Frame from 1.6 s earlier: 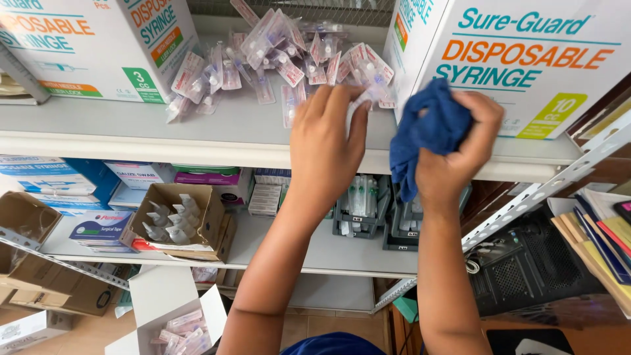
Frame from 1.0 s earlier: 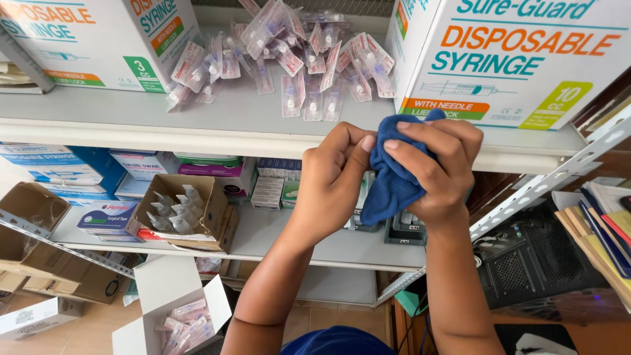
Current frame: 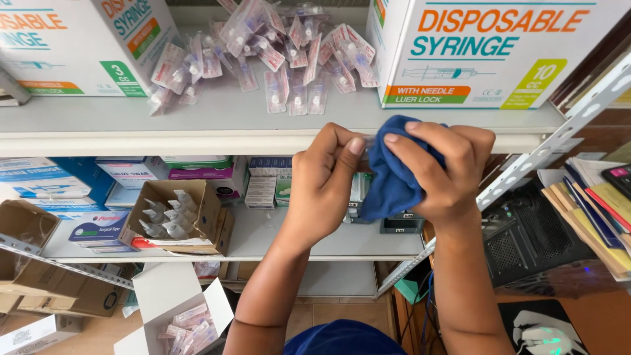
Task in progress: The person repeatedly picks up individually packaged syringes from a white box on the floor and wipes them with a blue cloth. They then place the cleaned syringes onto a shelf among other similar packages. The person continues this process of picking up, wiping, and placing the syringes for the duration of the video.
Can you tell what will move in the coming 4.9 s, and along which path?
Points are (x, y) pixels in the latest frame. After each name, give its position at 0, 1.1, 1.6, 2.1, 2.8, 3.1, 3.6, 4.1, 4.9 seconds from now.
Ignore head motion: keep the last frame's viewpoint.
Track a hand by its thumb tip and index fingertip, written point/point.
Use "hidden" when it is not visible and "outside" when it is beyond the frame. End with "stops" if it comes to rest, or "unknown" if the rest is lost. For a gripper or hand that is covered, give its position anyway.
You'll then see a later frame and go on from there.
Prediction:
blue cloth: (394, 170) (408, 213) (429, 133) (383, 207) (397, 173) (425, 178) (345, 198) (237, 241) (213, 325)
clear pink-printed syringe packet: (368, 148) (376, 134) (395, 186) (355, 137) (371, 153) (378, 159) (341, 129) (153, 202) (189, 339)
left hand: (359, 144)/(363, 152) (374, 156)/(375, 110) (391, 181)/(408, 155) (354, 139)/(370, 112) (376, 160)/(390, 132) (368, 158)/(394, 144) (332, 136)/(363, 129) (141, 209)/(140, 180) (187, 340)/(187, 344)
right hand: (385, 142)/(387, 138) (384, 197)/(392, 170) (395, 105)/(427, 87) (367, 185)/(374, 161) (372, 139)/(385, 132) (410, 142)/(428, 124) (334, 175)/(345, 151) (219, 235)/(216, 216) (197, 322)/(194, 317)

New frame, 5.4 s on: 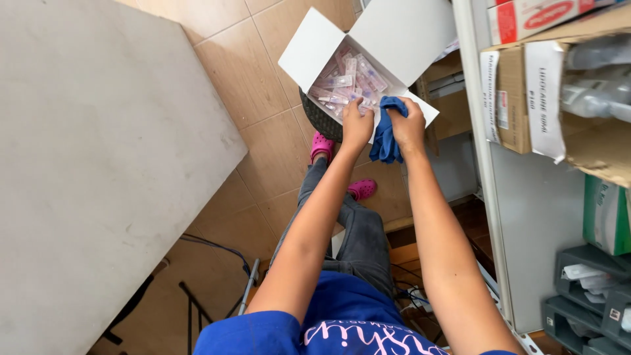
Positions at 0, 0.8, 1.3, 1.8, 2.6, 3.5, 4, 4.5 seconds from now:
blue cloth: (386, 131) outside outside outside outside outside outside outside

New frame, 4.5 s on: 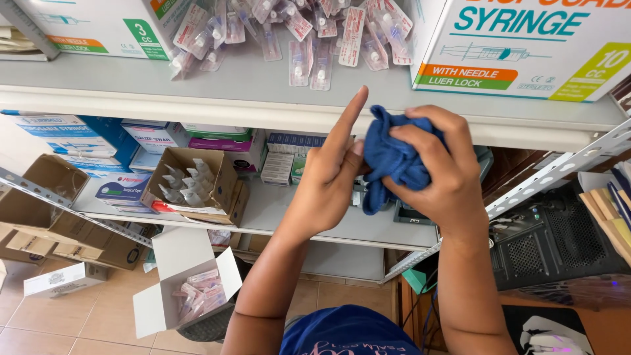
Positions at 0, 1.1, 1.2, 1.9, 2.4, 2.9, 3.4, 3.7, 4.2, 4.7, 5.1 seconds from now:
blue cloth: (396, 158) (431, 163) (456, 156) (425, 167) (440, 149) (435, 165) (478, 176) (404, 180) (384, 184) (262, 167) (177, 213)
clear pink-printed syringe packet: hidden (380, 141) (381, 139) (391, 129) (414, 129) (408, 159) (400, 153) (387, 131) (344, 146) (258, 179) (155, 254)
left hand: (360, 147)/(362, 91) (350, 133)/(366, 94) (331, 126)/(348, 92) (388, 136)/(391, 108) (412, 153)/(412, 115) (401, 174)/(414, 147) (399, 171)/(405, 142) (384, 139)/(386, 106) (318, 139)/(336, 103) (251, 185)/(252, 159) (132, 258)/(134, 244)
right hand: (383, 170)/(393, 130) (416, 167)/(435, 140) (447, 153)/(464, 132) (414, 153)/(440, 129) (416, 137)/(449, 121) (424, 173)/(434, 129) (511, 155)/(497, 127) (390, 169)/(408, 134) (381, 172)/(400, 147) (245, 166)/(247, 140) (180, 212)/(159, 200)

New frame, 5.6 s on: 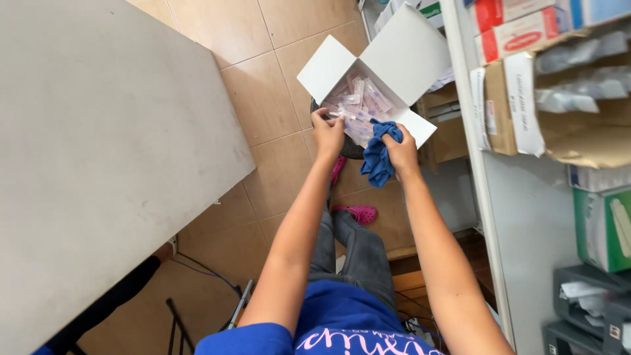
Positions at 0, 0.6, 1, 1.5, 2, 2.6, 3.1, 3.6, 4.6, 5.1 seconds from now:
blue cloth: (381, 153) (385, 139) (553, 227) outside outside outside outside outside outside outside
left hand: (342, 119)/(325, 111) (368, 115)/(364, 106) (536, 174)/(558, 162) unknown
right hand: (376, 136)/(380, 124) (387, 124)/(396, 115) (539, 217)/(597, 186) unknown

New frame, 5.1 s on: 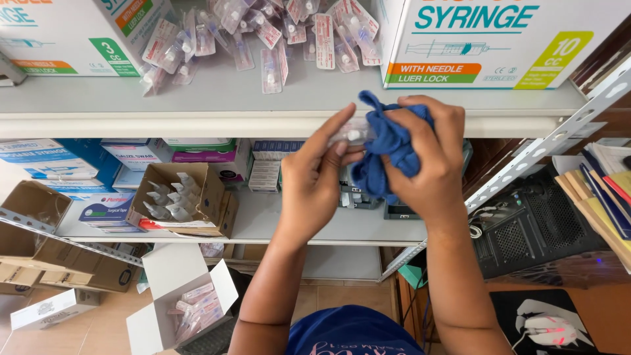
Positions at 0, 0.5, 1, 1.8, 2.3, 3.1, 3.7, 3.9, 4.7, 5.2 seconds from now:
blue cloth: (389, 146) (406, 145) (409, 172) (379, 194) (410, 188) (432, 176) (380, 187) (409, 163) (414, 152) (408, 128)
clear pink-printed syringe packet: (355, 133) (355, 122) (364, 146) (388, 151) (373, 177) (361, 161) (370, 147) (382, 163) (394, 134) (381, 113)
left hand: (338, 140)/(352, 106) (333, 131)/(335, 96) (337, 148)/(352, 126) (369, 164)/(378, 140) (362, 178)/(366, 154) (359, 174)/(363, 146) (351, 163)/(377, 136) (376, 175)/(391, 150) (393, 156)/(392, 115) (375, 135)/(386, 109)
right hand: (376, 131)/(386, 113) (389, 139)/(411, 115) (396, 151)/(421, 140) (367, 182)/(369, 163) (414, 179)/(427, 152) (431, 159)/(457, 156) (371, 183)/(365, 169) (393, 159)/(398, 141) (402, 149)/(404, 130) (388, 139)/(401, 105)

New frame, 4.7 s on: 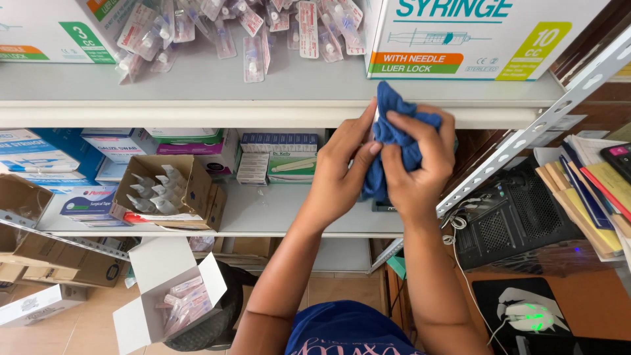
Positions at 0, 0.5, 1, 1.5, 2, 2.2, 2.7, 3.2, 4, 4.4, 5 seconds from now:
blue cloth: (396, 138) (389, 113) (351, 160) (365, 165) (366, 144) (334, 187) (291, 201) (183, 265) (200, 299) (129, 248) (298, 102)
clear pink-printed syringe packet: (376, 120) (363, 98) (321, 95) (360, 111) (336, 128) (327, 134) (262, 183) (162, 256) (179, 306) hidden hidden
left hand: (376, 143)/(374, 101) (357, 121)/(368, 95) (317, 107)/(341, 83) (345, 126)/(357, 107) (343, 149)/(357, 130) (313, 131)/(328, 111) (261, 187)/(250, 166) (151, 257)/(157, 248) (184, 305)/(177, 309) (124, 251)/(119, 243) (269, 95)/(274, 71)
right hand: (385, 136)/(387, 116) (368, 124)/(382, 89) (344, 165)/(341, 144) (351, 167)/(351, 143) (351, 151)/(358, 121) (324, 189)/(320, 171) (298, 180)/(291, 162) (166, 264)/(164, 242) (180, 302)/(184, 291) (114, 253)/(112, 237) (277, 106)/(293, 75)

